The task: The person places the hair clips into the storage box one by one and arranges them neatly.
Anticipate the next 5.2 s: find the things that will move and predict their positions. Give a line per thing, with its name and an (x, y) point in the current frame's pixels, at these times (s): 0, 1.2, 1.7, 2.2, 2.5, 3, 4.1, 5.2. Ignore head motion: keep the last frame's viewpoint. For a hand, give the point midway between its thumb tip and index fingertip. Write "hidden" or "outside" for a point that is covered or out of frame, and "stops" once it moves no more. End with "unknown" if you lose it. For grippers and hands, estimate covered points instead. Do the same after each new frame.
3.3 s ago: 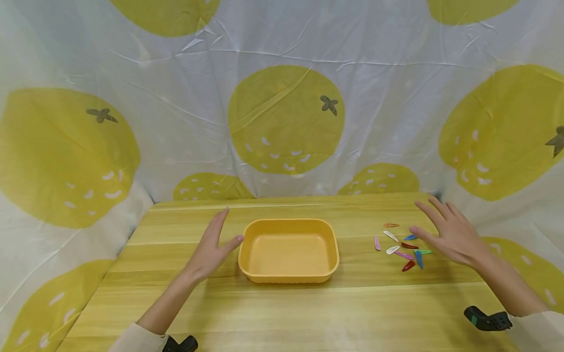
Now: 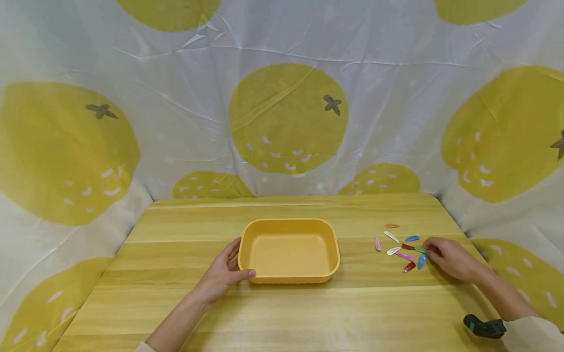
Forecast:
green hair clip: (420, 250) (382, 222) (353, 213) (322, 209) (304, 207) (281, 218) (256, 245) (261, 244)
right hand: (419, 253) (382, 226) (351, 216) (321, 211) (304, 209) (279, 220) (254, 247) (263, 238)

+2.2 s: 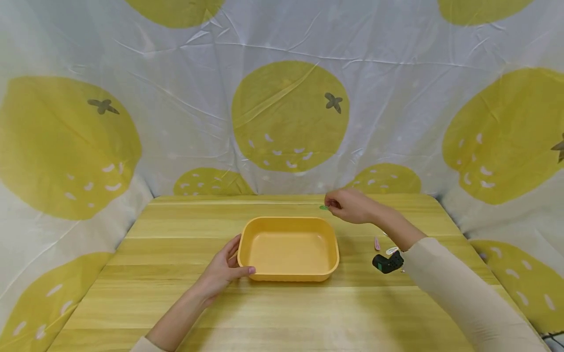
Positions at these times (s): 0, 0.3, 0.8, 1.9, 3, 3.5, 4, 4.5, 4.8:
green hair clip: (323, 207) (306, 206) (283, 216) (258, 242) stops
right hand: (322, 210) (305, 208) (281, 218) (255, 245) (264, 236) (280, 226) (302, 219) (324, 216) (336, 215)

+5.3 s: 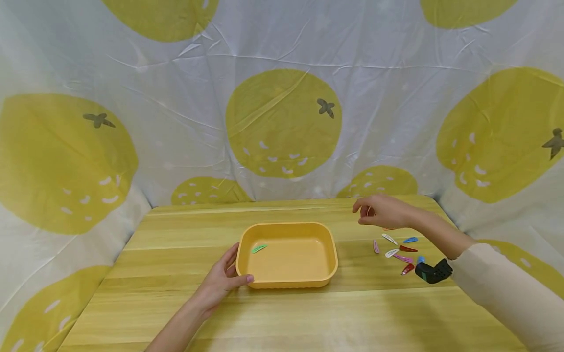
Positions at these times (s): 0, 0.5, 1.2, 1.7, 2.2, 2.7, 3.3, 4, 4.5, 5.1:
blue hair clip: (420, 260) (420, 260) (420, 260) (420, 260) (419, 262) (418, 260) (418, 262) (412, 245) (404, 239) (389, 235)
right hand: (350, 220) (371, 223) (399, 231) (408, 243) (412, 262) (413, 261) (415, 258) (412, 241) (402, 236) (388, 232)

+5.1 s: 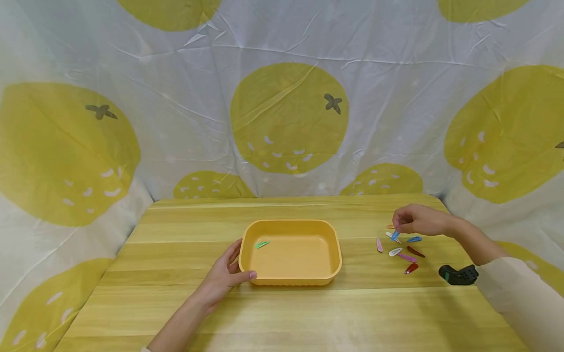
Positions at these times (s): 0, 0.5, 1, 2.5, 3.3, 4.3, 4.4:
blue hair clip: (395, 235) (387, 232) (375, 233) (329, 230) (295, 232) (277, 235) (275, 236)
right hand: (393, 232) (385, 230) (371, 231) (326, 226) (292, 228) (271, 230) (270, 232)

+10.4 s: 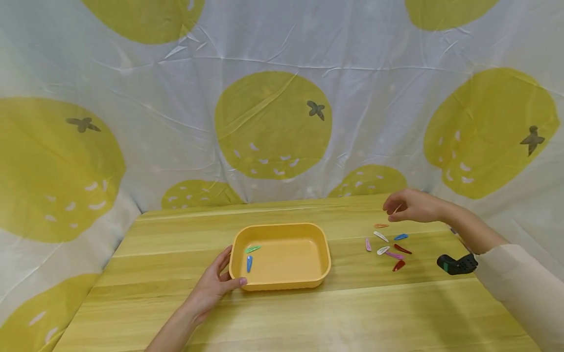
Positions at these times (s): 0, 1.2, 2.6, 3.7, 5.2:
dark red hair clip: (402, 249) (398, 251) (396, 241) (375, 230) (307, 233)
right hand: (381, 217) (392, 252) (391, 244) (366, 230) (297, 228)

